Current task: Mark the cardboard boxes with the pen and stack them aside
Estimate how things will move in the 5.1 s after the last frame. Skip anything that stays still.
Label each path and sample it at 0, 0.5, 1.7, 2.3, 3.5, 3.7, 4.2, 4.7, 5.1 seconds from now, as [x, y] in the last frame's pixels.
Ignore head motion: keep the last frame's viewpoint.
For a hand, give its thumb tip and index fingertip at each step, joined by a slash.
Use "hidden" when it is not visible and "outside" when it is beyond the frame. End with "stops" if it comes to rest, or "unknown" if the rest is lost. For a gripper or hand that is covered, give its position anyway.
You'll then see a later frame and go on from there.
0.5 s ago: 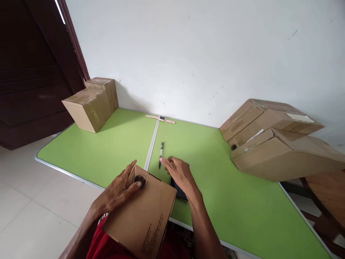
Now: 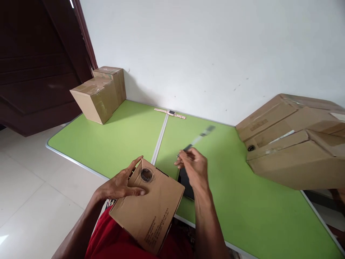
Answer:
cardboard box with printed text and white label: [147, 205] [142, 209] [146, 204] [140, 201] [141, 201] [154, 209] [182, 203] [183, 202] [155, 213]
black and clear pen: [196, 140] [181, 193] [194, 149] [167, 147] [169, 151] stops
smartphone: [186, 184] [186, 184] [186, 184] [186, 184] [211, 195] [212, 210] [164, 204] [162, 204] [194, 206]
left hand: [145, 193]/[141, 155] [146, 193]/[141, 155] [145, 190]/[139, 155] [143, 184]/[135, 156] [142, 185]/[134, 153] [157, 195]/[148, 157] [154, 204]/[157, 169] [154, 205]/[155, 169] [157, 204]/[148, 162]
right hand: [177, 152]/[176, 156] [161, 177]/[153, 177] [177, 143]/[171, 151] [163, 153]/[167, 150] [204, 196]/[199, 188] [201, 213]/[194, 194] [178, 192]/[152, 189] [179, 195]/[149, 194] [214, 201]/[180, 192]

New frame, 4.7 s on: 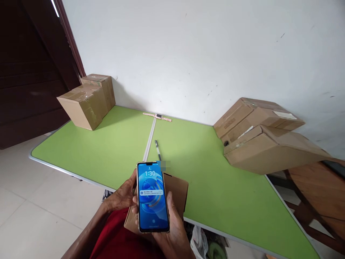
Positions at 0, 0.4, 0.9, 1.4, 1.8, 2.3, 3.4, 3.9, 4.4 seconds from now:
cardboard box with printed text and white label: [172, 196] [150, 210] [159, 208] [157, 207] [163, 208] outside hidden hidden hidden
smartphone: [153, 196] [178, 194] [197, 172] [190, 173] stops
left hand: [147, 202]/[146, 169] [149, 201]/[140, 163] [149, 198]/[140, 164] [149, 196]/[139, 164] [151, 187]/[151, 175] [261, 202]/[237, 168] [198, 161]/[196, 144] [69, 105]/[64, 105] unknown
right hand: [168, 189]/[142, 192] [196, 189]/[169, 186] [206, 168]/[194, 169] [198, 171]/[192, 171] [204, 182]/[195, 181] [267, 214]/[280, 206] unknown

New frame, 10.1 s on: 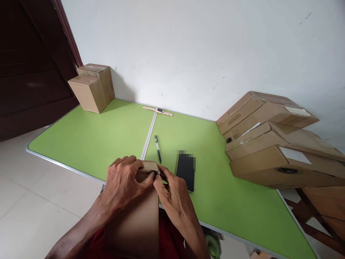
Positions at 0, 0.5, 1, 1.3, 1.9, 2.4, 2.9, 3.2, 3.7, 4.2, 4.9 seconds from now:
black and clear pen: [157, 149] [157, 147] [190, 161] [183, 177] [187, 170] [163, 146] [162, 151] stops
smartphone: [185, 171] [185, 171] [185, 171] [185, 171] [185, 171] [185, 171] [184, 165] [185, 169] [193, 177] [157, 204] [154, 193]
taped cardboard box with a corner hole: [134, 214] [131, 208] [130, 208] [131, 209] [131, 210] [131, 207] [131, 207] [131, 207] [132, 207] [125, 211] [125, 212]
left hand: [147, 171]/[142, 174] [137, 177]/[140, 164] [134, 175]/[138, 165] [135, 174]/[138, 165] [134, 172]/[137, 165] [134, 171]/[136, 166] [133, 170]/[135, 165] [133, 170]/[134, 165] [134, 169]/[134, 164] [133, 172]/[135, 164] [132, 172]/[135, 165]
right hand: [156, 174]/[149, 172] [158, 155]/[161, 159] [169, 155]/[168, 156] [157, 169]/[154, 169] [165, 169]/[164, 173] [158, 153]/[161, 158] [174, 162]/[183, 164] [176, 174]/[190, 175] [188, 181]/[183, 173] [178, 178]/[143, 185] [174, 180]/[144, 187]

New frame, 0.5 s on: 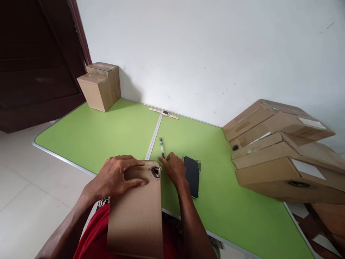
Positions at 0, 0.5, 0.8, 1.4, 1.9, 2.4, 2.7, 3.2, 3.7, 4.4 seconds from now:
black and clear pen: [162, 150] [198, 167] [192, 184] [197, 176] [168, 149] [167, 153] stops
smartphone: [191, 176] [191, 176] [191, 176] [191, 176] [191, 176] [193, 171] [192, 174] [205, 185] [183, 215] [171, 200]
left hand: [143, 179]/[145, 166] [141, 177]/[144, 166] [141, 176]/[144, 167] [140, 174]/[143, 167] [140, 173]/[142, 167] [140, 172]/[141, 166] [139, 172]/[139, 166] [140, 171]/[139, 166] [139, 173]/[141, 166] [138, 173]/[141, 166]
right hand: [162, 157]/[165, 161] [176, 158]/[174, 159] [165, 173]/[162, 172] [173, 173]/[171, 177] [162, 155]/[166, 161] [178, 165]/[187, 168] [180, 178]/[194, 180] [194, 187]/[189, 177] [188, 184]/[151, 188] [183, 185]/[151, 190]

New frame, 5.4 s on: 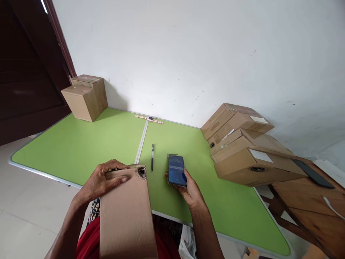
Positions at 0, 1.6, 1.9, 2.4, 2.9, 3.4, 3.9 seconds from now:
taped cardboard box with a corner hole: [127, 214] [243, 239] outside [276, 189] hidden hidden hidden
plain cardboard box with a corner hole: [80, 103] [80, 103] [80, 103] [80, 103] [80, 103] [80, 103] [92, 109]
left hand: [127, 176]/[127, 171] [197, 171]/[208, 188] [235, 192]/[245, 209] [249, 196]/[246, 192] [136, 143]/[137, 146] [70, 107]/[68, 107] [80, 118]/[84, 117]
right hand: [182, 166]/[175, 167] outside/[280, 239] outside [317, 216]/[294, 207] [158, 177]/[155, 175] [101, 134]/[102, 133] [99, 121]/[107, 115]

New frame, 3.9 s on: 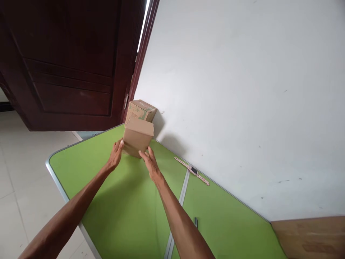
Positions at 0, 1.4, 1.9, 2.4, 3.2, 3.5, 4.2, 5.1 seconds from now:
plain cardboard box with a corner hole: [138, 137] [158, 235] [189, 248] [180, 228] [191, 243] outside outside hidden
right hand: [140, 155]/[148, 147] outside outside outside outside unknown

